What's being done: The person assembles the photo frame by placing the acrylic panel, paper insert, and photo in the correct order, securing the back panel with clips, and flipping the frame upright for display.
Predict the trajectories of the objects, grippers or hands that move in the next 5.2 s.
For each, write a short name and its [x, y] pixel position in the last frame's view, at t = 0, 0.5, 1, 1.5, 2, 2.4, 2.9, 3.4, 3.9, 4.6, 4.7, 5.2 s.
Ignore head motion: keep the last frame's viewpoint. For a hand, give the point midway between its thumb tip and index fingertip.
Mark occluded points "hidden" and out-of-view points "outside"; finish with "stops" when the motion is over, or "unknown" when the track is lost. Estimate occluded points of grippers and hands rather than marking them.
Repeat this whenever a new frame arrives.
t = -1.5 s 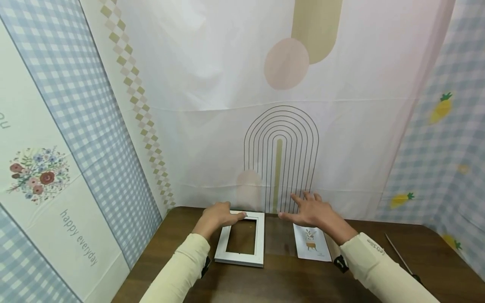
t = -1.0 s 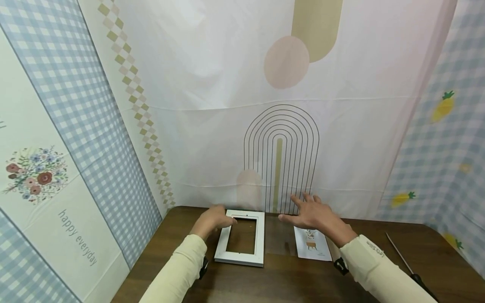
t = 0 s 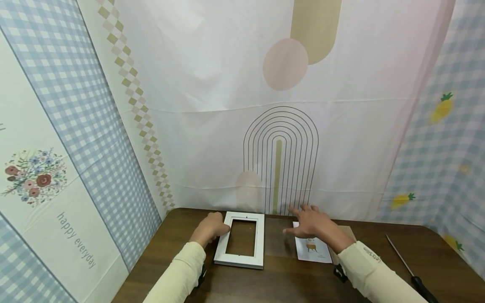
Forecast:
right hand: [289, 219] [289, 226] [290, 229] [291, 232] [288, 230] [287, 230] [287, 229] [287, 231] [288, 231] [287, 225] stops

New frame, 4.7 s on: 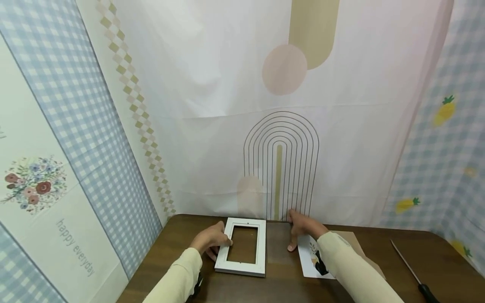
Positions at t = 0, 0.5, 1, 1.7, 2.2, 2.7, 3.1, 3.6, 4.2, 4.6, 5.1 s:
clear acrylic panel: [282, 243] [282, 241] [284, 239] [283, 238] [285, 236] [280, 235] [274, 234] [267, 236] [258, 239] [255, 240] [252, 240]
right hand: [290, 233] [291, 233] [291, 228] [291, 222] [293, 219] [288, 218] [282, 217] [275, 218] [268, 222] [266, 224] [263, 223]

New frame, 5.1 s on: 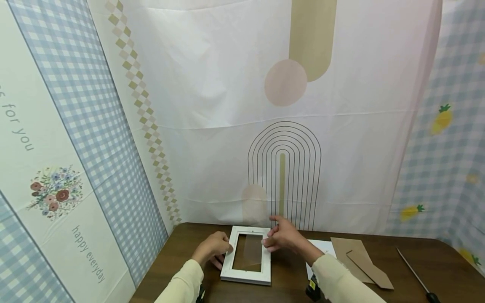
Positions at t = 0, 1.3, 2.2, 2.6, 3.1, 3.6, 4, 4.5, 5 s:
clear acrylic panel: [257, 247] [249, 250] stops
right hand: [268, 230] [261, 234] [259, 236] [259, 237] [259, 240] stops

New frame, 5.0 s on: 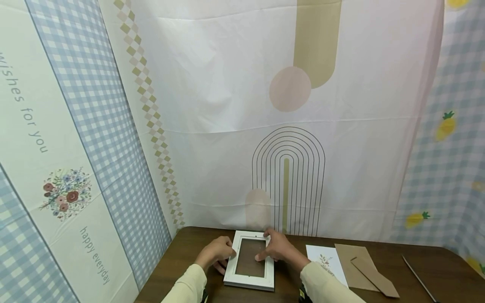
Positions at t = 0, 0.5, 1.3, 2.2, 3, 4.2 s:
right hand: [261, 246] [262, 247] [268, 250] [291, 252] [302, 251] [311, 265]

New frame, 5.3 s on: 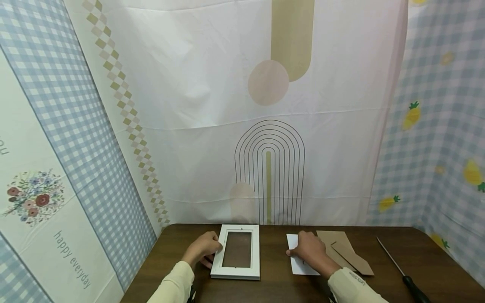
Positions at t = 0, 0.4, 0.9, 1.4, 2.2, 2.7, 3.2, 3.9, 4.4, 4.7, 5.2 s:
right hand: [294, 250] [293, 250] [292, 248] [296, 244] [292, 235] [290, 242] [292, 241] [294, 238] [295, 237] [298, 239] [302, 240]

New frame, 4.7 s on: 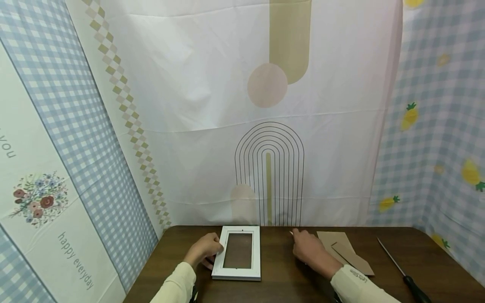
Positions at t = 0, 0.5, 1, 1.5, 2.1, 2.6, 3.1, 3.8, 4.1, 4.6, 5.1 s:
paper print of a potted plant: hidden hidden hidden hidden [298, 246] [292, 242] [287, 239] [280, 240] [277, 240] [269, 241] [265, 242]
right hand: [299, 240] [302, 241] [303, 239] [299, 235] [296, 232] [293, 230] [287, 228] [283, 231] [281, 231] [276, 232] [272, 232]

